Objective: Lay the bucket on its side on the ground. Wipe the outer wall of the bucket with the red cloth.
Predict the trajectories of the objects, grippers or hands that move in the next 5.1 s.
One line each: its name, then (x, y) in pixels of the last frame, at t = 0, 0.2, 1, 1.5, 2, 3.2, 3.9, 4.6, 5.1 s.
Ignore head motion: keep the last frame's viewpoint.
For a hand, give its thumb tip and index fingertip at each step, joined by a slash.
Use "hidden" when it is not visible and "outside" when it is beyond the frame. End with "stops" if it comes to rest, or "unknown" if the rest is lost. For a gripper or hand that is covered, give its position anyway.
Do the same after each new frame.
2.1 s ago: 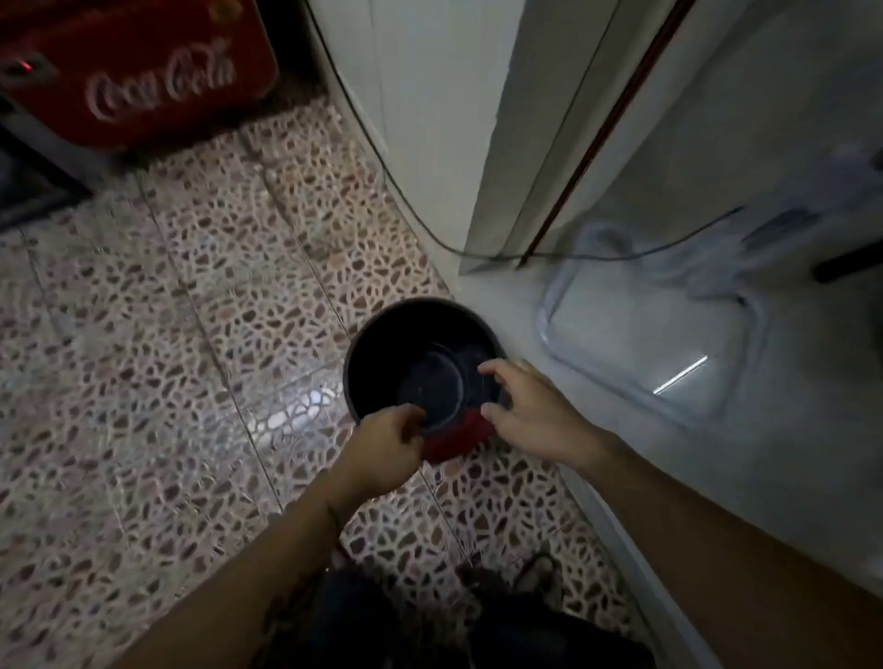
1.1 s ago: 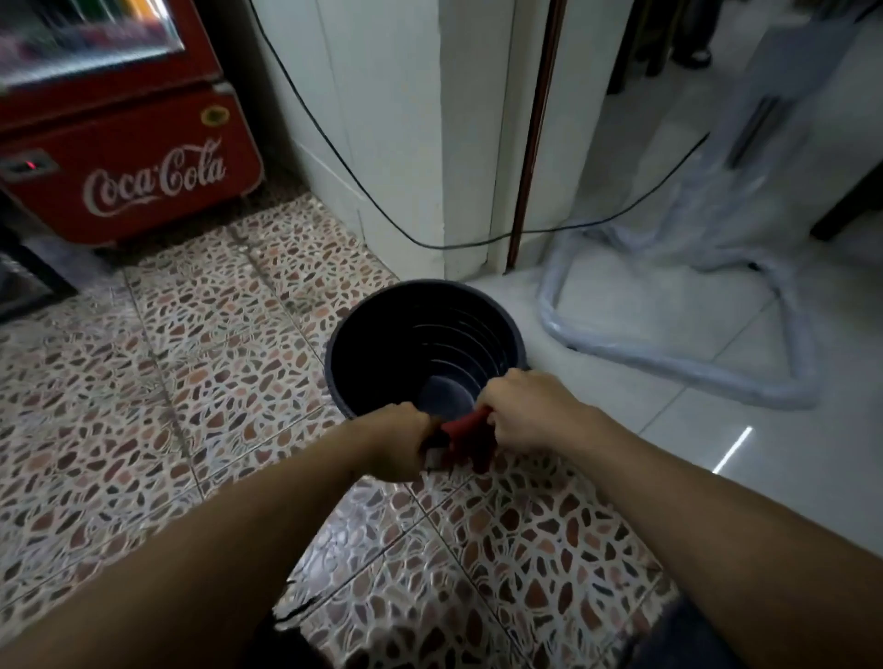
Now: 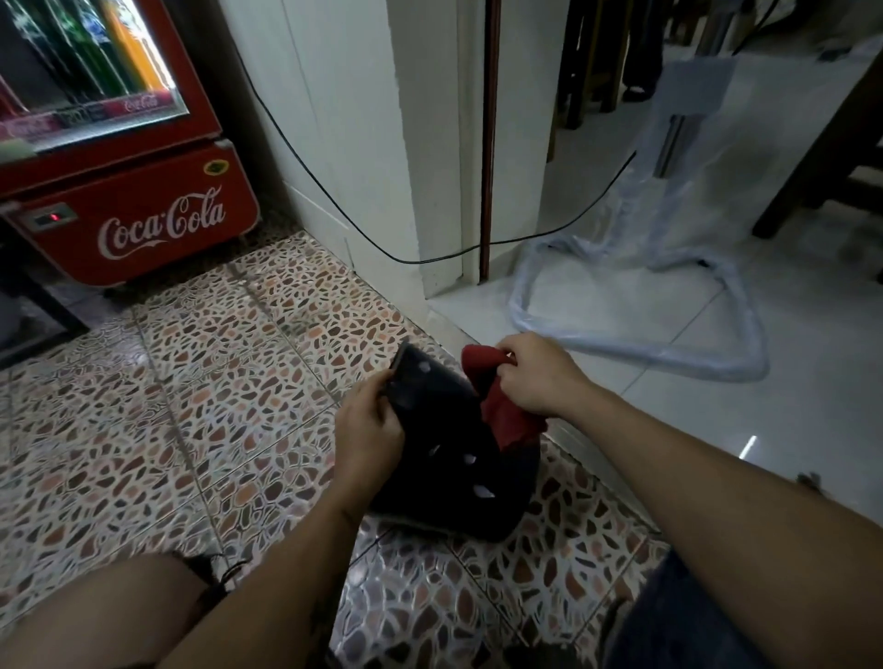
black plastic bucket: (448, 452) (425, 467) (420, 447) (441, 459) (450, 492) (458, 482) (453, 490) (458, 491) (461, 476)
red cloth: (502, 397) (449, 411) (409, 378) (454, 401) (440, 422) (498, 423) (509, 437) (495, 430) (509, 420)
left hand: (379, 403)/(390, 374) (354, 425)/(362, 398) (351, 397)/(360, 378) (377, 390)/(385, 376) (383, 417)/(393, 401) (388, 397)/(399, 386) (395, 436)/(389, 397) (388, 437)/(387, 403) (377, 409)/(369, 385)
right hand: (506, 370)/(490, 366) (451, 427)/(440, 406) (408, 385)/(405, 366) (464, 418)/(455, 388) (465, 435)/(455, 408) (511, 454)/(482, 414) (487, 459)/(498, 415) (485, 443)/(480, 406) (506, 439)/(504, 403)

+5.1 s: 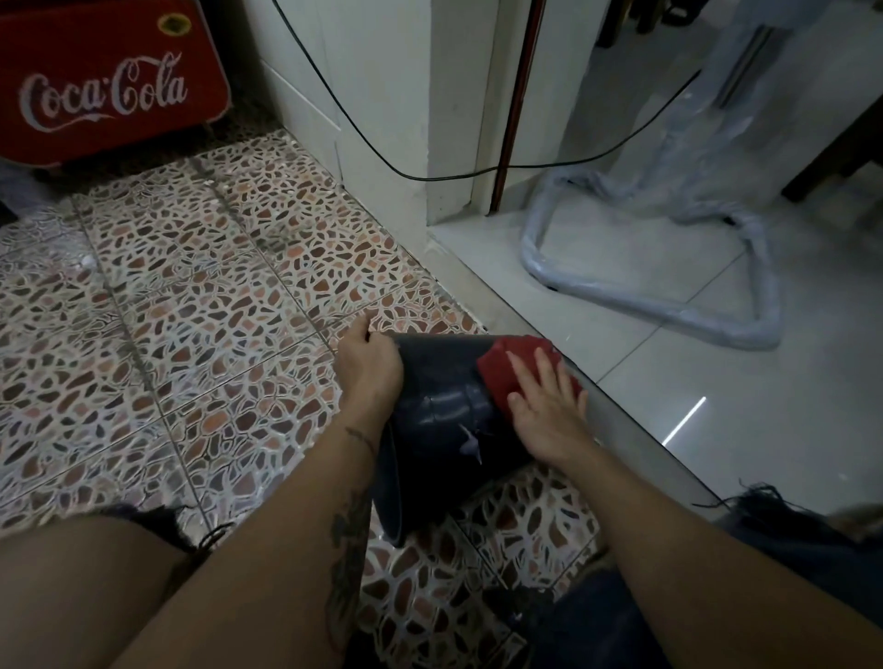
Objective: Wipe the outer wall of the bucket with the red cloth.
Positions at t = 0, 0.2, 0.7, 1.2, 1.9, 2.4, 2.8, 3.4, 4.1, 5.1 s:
black plastic bucket: (462, 425) (458, 424) (460, 431) (455, 427) (449, 417) (452, 419) (455, 422) (462, 416) (437, 457) (433, 435)
red cloth: (520, 370) (487, 371) (513, 367) (470, 399) (445, 349) (451, 351) (434, 351) (519, 368) (440, 397) (429, 398)
left hand: (374, 345)/(365, 316) (369, 338)/(362, 317) (401, 372)/(378, 332) (380, 367)/(364, 323) (378, 368)/(366, 328) (383, 370)/(370, 330) (381, 368)/(372, 330) (386, 341)/(374, 309) (355, 370)/(347, 345) (348, 356)/(342, 324)
right hand: (514, 390)/(514, 350) (464, 394)/(467, 346) (500, 381)/(505, 346) (468, 427)/(449, 381) (452, 365)/(429, 337) (460, 363)/(432, 338) (444, 365)/(416, 340) (506, 387)/(504, 350) (432, 427)/(424, 375) (417, 428)/(403, 380)

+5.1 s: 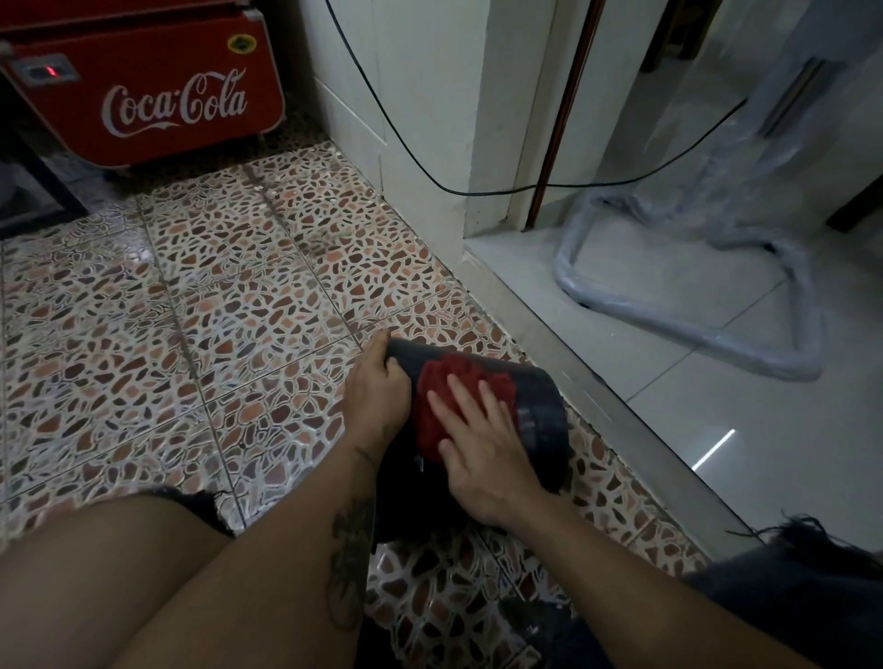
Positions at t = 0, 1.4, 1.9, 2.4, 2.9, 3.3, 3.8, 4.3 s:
red cloth: (462, 401) (498, 382) (529, 392) (541, 394) (494, 381) (492, 389) (477, 399) (462, 371)
left hand: (387, 356)/(383, 326) (395, 355)/(388, 326) (397, 352)/(393, 323) (397, 346)/(394, 318) (405, 345)/(401, 317) (407, 378)/(408, 343) (402, 367)/(409, 341) (405, 368)/(417, 339)
right hand: (450, 430)/(438, 383) (453, 389)/(459, 353) (494, 393)/(507, 357) (510, 400)/(523, 365) (469, 405)/(471, 359) (476, 398)/(470, 359) (468, 417)/(443, 372) (452, 381)/(433, 348)

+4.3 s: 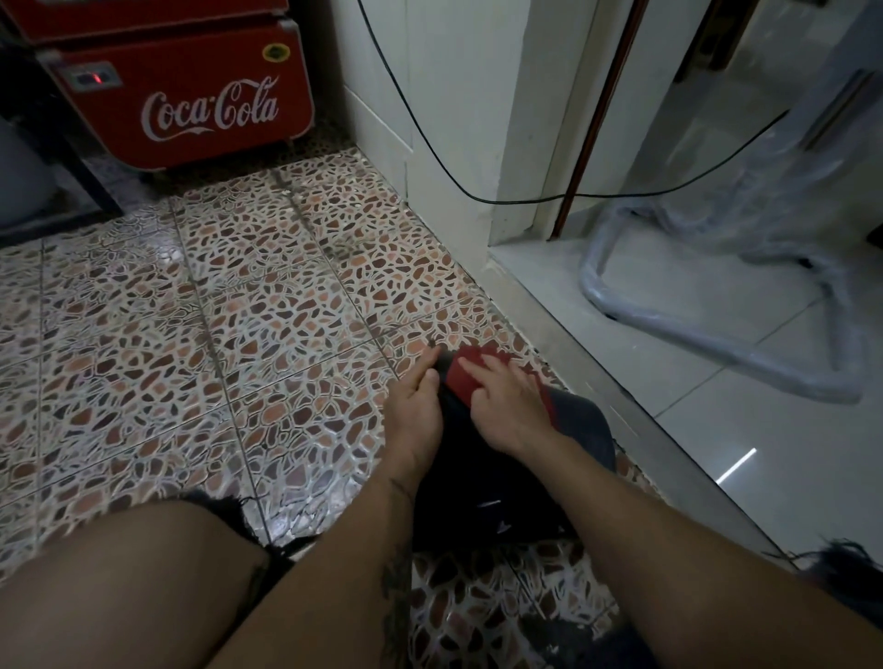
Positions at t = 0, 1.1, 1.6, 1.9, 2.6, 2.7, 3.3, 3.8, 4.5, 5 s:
black plastic bucket: (504, 455) (509, 456) (516, 437) (511, 441) (498, 444) (495, 441) (502, 437) (505, 444) (518, 447) (520, 453)
red cloth: (490, 381) (545, 403) (578, 399) (517, 395) (509, 405) (541, 398) (516, 395) (512, 392) (500, 368) (584, 431)
left hand: (433, 376)/(446, 347) (433, 362)/(439, 343) (459, 397)/(447, 350) (444, 389)/(434, 342) (424, 365)/(420, 336) (423, 361)/(420, 334) (430, 354)/(428, 328) (438, 372)/(430, 335) (448, 378)/(442, 338) (460, 355)/(459, 333)
right hand: (480, 390)/(460, 356) (513, 418)/(504, 373) (564, 409)/(568, 376) (491, 412)/(488, 369) (494, 430)/(480, 382) (529, 415)/(523, 373) (502, 428)/(498, 376) (500, 420)/(486, 370) (487, 369)/(467, 346) (554, 455)/(564, 404)

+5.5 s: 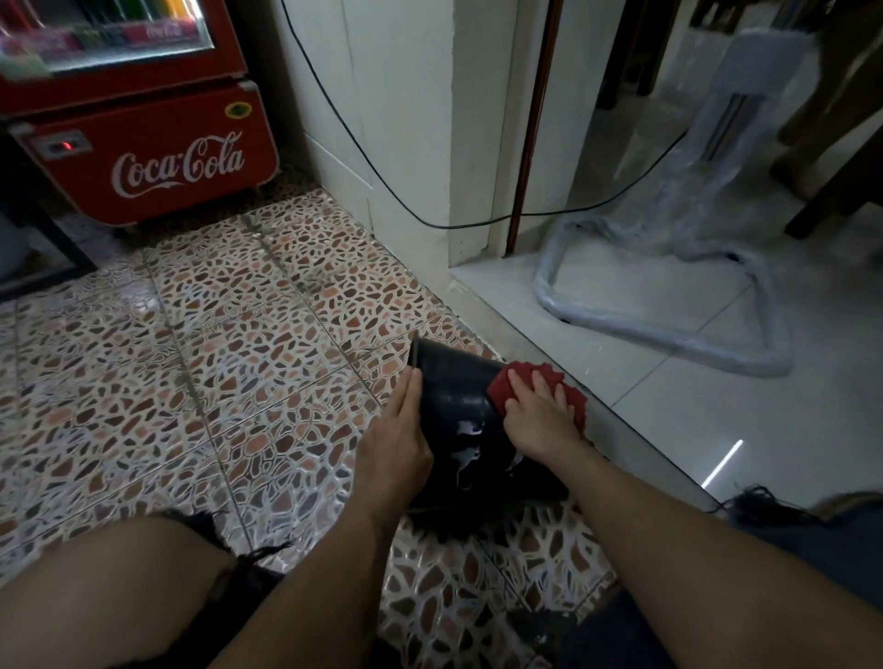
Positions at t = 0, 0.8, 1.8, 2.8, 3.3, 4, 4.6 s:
black plastic bucket: (486, 428) (465, 447) (464, 431) (474, 429) (478, 433) (460, 477) (459, 441)
red cloth: (534, 395) (469, 410) (474, 384) (516, 381) (518, 380) (453, 449) (451, 383)
left hand: (415, 415)/(410, 364) (397, 375)/(394, 347) (397, 355)/(395, 334) (401, 353)/(396, 331) (406, 354)/(402, 331) (396, 382)/(395, 362) (395, 381)/(394, 347)
right hand: (512, 399)/(513, 367) (450, 433)/(447, 390) (456, 404)/(457, 366) (486, 382)/(487, 358) (493, 388)/(497, 363) (456, 448)/(444, 411) (440, 396)/(445, 364)

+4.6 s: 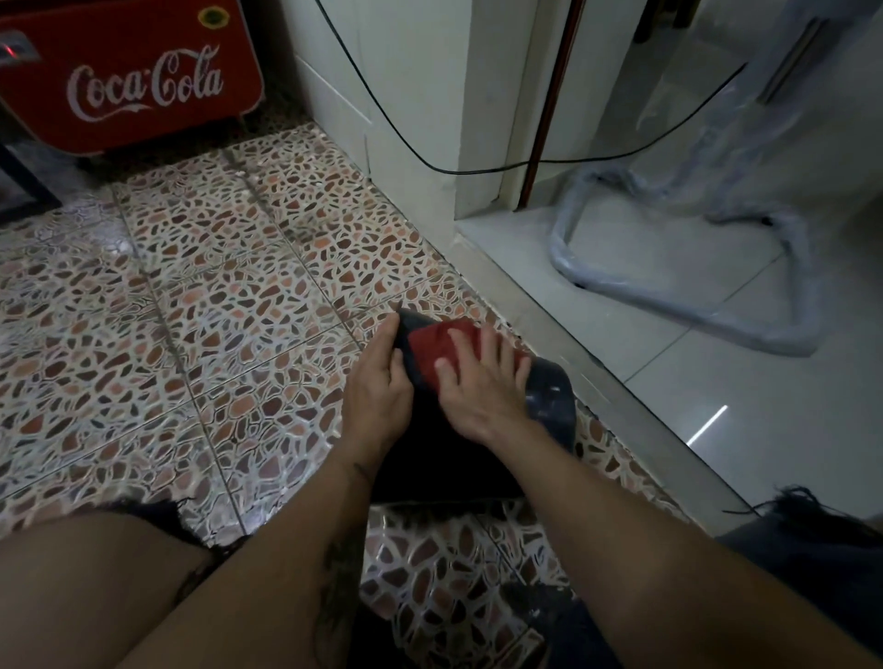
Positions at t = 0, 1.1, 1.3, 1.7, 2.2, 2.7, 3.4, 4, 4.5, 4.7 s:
black plastic bucket: (462, 419) (470, 411) (470, 406) (471, 408) (477, 407) (476, 407) (476, 416) stops
red cloth: (455, 355) (456, 345) (464, 356) (462, 350) (481, 342) (473, 356) (483, 363) (512, 371) (500, 342) (503, 390)
left hand: (393, 350)/(392, 312) (397, 333)/(404, 311) (402, 326)/(410, 304) (401, 337)/(410, 314) (411, 331)/(419, 307) (410, 329)/(420, 303) (406, 337)/(414, 311) (410, 334)/(417, 309) (414, 331)/(423, 307) (418, 319)/(429, 300)
right hand: (443, 369)/(449, 333) (441, 355)/(450, 320) (446, 379)/(456, 331) (436, 360)/(458, 323) (456, 348)/(469, 315) (456, 374)/(461, 327) (465, 382)/(475, 340) (493, 377)/(503, 342) (500, 343)/(504, 328) (475, 421)/(489, 363)

